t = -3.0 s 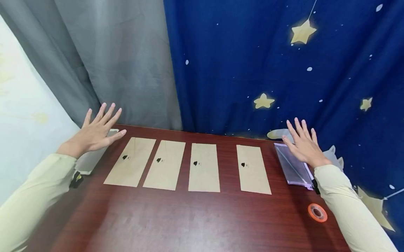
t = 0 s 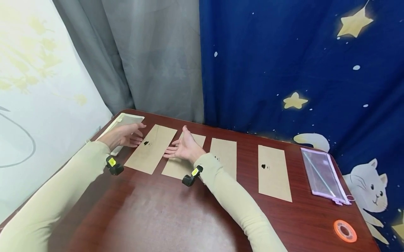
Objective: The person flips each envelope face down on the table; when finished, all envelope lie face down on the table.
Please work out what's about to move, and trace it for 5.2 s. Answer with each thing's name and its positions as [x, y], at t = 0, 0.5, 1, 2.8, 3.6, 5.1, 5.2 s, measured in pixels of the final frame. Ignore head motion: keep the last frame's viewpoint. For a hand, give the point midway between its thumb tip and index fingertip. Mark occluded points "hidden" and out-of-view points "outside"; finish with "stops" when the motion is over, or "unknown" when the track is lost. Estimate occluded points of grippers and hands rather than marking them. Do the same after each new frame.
brown paper envelope: [151, 148] [152, 144] [155, 142] [153, 121] [157, 133] [154, 152] [154, 152]
left hand: [139, 131] [141, 132] [142, 130] [148, 132] [142, 131] [136, 142] [139, 140]
right hand: [174, 135] [164, 140] [168, 141] [145, 128] [165, 127] [167, 152] [173, 150]

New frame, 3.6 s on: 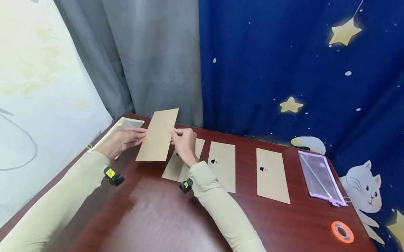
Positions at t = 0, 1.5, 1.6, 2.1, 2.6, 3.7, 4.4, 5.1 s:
brown paper envelope: [158, 135] [154, 154] stops
brown paper envelope: [183, 160] [183, 160] [183, 160] [183, 160] [183, 160] [188, 152] [186, 150] [188, 143]
left hand: [143, 134] [137, 145] [140, 142] [168, 146] [170, 146] [170, 144] [170, 142] [173, 134]
right hand: [166, 130] [167, 154] [173, 152] [200, 152] [200, 153] [197, 152] [196, 153] [195, 146]

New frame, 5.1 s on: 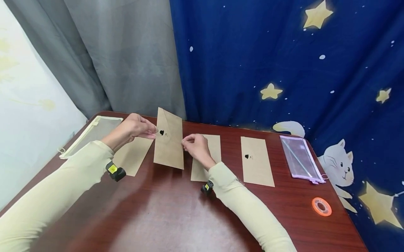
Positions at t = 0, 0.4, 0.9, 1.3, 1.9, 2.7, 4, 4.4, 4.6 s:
brown paper envelope: [169, 139] [171, 137] [172, 133] [170, 132] [171, 136] [168, 149] [172, 154] stops
left hand: [153, 130] [158, 129] [162, 126] [163, 141] [159, 144] [151, 148] [166, 143] [185, 151] [188, 151]
right hand: [178, 141] [156, 144] [159, 143] [162, 141] [175, 130] [177, 147] [201, 145] [225, 149] [226, 149]

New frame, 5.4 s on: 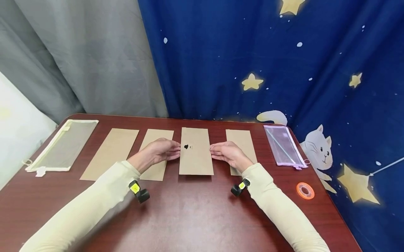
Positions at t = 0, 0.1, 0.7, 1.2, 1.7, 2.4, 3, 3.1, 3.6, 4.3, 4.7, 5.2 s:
brown paper envelope: [196, 150] [196, 149] [199, 146] [198, 139] [192, 129] [200, 134] [197, 151] [198, 153] stops
left hand: [176, 145] [177, 144] [179, 139] [182, 136] [183, 130] [183, 141] [180, 152] [180, 154] [179, 156] [216, 142] [221, 143] [222, 143]
right hand: [207, 148] [207, 147] [209, 143] [188, 150] [191, 136] [206, 129] [208, 150] [207, 152] [212, 153] [260, 145] [256, 144] [251, 147]

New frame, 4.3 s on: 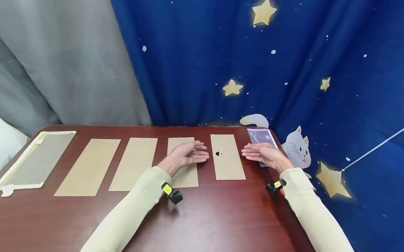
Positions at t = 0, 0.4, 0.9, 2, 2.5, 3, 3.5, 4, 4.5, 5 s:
brown paper envelope: [227, 157] [227, 157] [226, 155] [224, 146] [218, 142] [219, 137] [224, 139] [225, 141] [224, 149] [224, 154]
left hand: [200, 146] [206, 147] [206, 147] [209, 140] [208, 136] [210, 132] [215, 148] [208, 150] [207, 152] [208, 155]
right hand: [243, 147] [240, 147] [235, 150] unknown

